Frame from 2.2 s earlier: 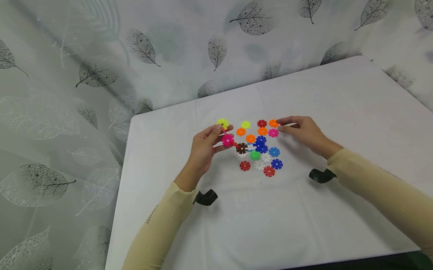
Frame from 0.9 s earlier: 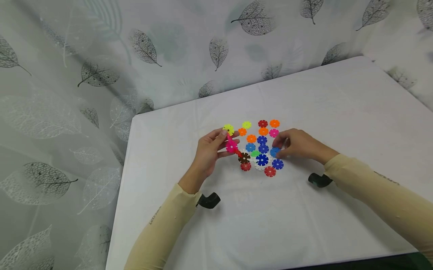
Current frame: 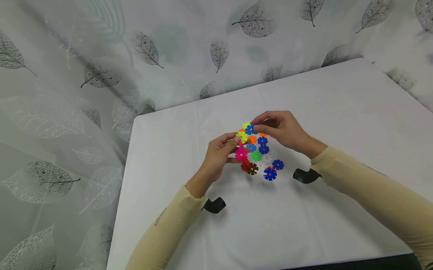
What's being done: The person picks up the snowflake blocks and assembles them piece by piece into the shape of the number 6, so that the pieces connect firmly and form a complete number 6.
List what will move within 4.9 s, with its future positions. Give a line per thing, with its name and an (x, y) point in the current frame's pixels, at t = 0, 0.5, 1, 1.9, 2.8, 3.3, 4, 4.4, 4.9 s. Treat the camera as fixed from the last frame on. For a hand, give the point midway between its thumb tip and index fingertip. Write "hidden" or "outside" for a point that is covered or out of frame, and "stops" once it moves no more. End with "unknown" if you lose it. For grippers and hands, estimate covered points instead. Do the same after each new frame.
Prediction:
light blue snowflake block: (250, 130) (250, 130) (252, 131) (249, 139) (234, 139) (231, 137) (233, 138) (236, 138) (238, 140)
left hand: (242, 136) (244, 138) (246, 139) (248, 140) (237, 138) (232, 137) (234, 138) (236, 138) (239, 139)
right hand: (256, 126) (257, 127) (257, 130) (257, 138) (268, 120) (272, 136) (268, 149) stops

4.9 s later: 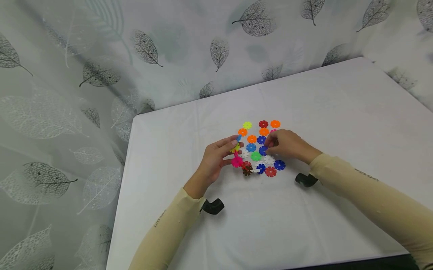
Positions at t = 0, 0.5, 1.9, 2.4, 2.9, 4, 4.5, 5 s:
light blue snowflake block: (238, 140) (240, 139) (245, 140) (242, 144) (239, 148) (230, 145) stops
dark blue snowflake block: (262, 150) (258, 137) (252, 133) (248, 136) (244, 141) (233, 137) stops
left hand: (239, 139) (242, 140) (248, 142) (248, 142) (242, 141) (232, 139) stops
right hand: (268, 150) (261, 137) (258, 132) (252, 134) (254, 132) (263, 145) (260, 156) (260, 157)

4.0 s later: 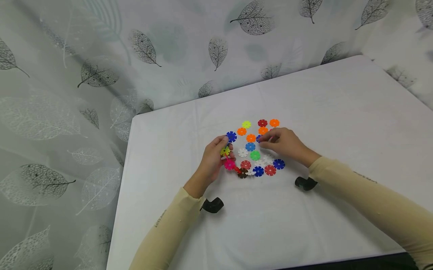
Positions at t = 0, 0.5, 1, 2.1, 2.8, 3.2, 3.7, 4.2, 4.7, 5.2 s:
multicolored chain of snowflake blocks: (233, 167) (233, 167) (235, 167) (237, 170) (241, 173) (244, 176) (238, 177) stops
light blue snowflake block: (229, 145) (229, 145) (230, 145) (237, 148) (240, 151) (240, 155) hidden hidden hidden hidden
dark blue snowflake block: (231, 137) (231, 137) (234, 138) (239, 139) (242, 142) (243, 146) (239, 148) (235, 149) stops
green snowflake block: (255, 155) (255, 155) (255, 157) (251, 136) (250, 139) (250, 142) (246, 147) (242, 145) stops
left hand: (231, 138) (231, 139) (234, 140) (241, 143) (245, 146) (247, 148) (244, 144) (241, 142) stops
right hand: (262, 144) (259, 155) (259, 156) (256, 135) (256, 140) (256, 142) (260, 131) (267, 116) (256, 140) (253, 147)

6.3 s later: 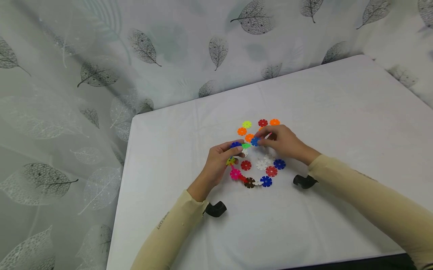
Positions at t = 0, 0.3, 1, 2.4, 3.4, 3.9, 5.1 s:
dark blue snowflake block: (235, 146) (235, 145) (235, 145) (233, 145) (228, 156) stops
green snowflake block: (246, 146) (245, 146) (245, 145) (243, 145) hidden hidden (233, 150)
light blue snowflake block: (255, 141) (256, 140) (254, 143) (251, 145) (239, 144) stops
left hand: (245, 145) (245, 144) (245, 144) (245, 143) (238, 142) stops
right hand: (259, 142) (260, 139) (260, 141) (258, 143) (269, 115) (268, 117) (262, 142)

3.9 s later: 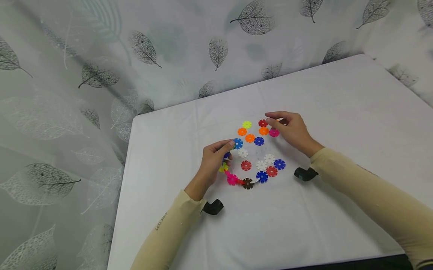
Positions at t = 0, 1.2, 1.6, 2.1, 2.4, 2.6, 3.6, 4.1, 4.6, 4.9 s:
multicolored chain of snowflake blocks: (233, 179) (234, 181) (234, 181) (234, 181) (235, 181) (236, 181) (242, 180) stops
dark blue snowflake block: (259, 141) (259, 140) (256, 141) (251, 143) (250, 142) (250, 143) (248, 146) (243, 147) stops
right hand: (268, 118) (262, 142) (259, 140) (255, 144) (255, 145) (254, 146) (253, 148) (259, 137) (260, 138) (258, 142)

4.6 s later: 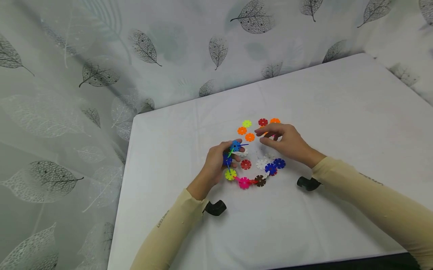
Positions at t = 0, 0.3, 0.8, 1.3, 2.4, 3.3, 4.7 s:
light blue snowflake block: (235, 146) (235, 146) (233, 145) (230, 146) (229, 149) (227, 148) (230, 153)
dark blue snowflake block: (244, 145) (244, 143) (241, 141) (238, 142) (236, 145) (234, 144) (237, 147)
orange snowflake block: (262, 129) (262, 129) (262, 129) (262, 129) (262, 129) (262, 130) (246, 141)
right hand: (260, 137) (258, 141) (259, 141) (261, 139) (271, 122) (267, 130) (252, 140)

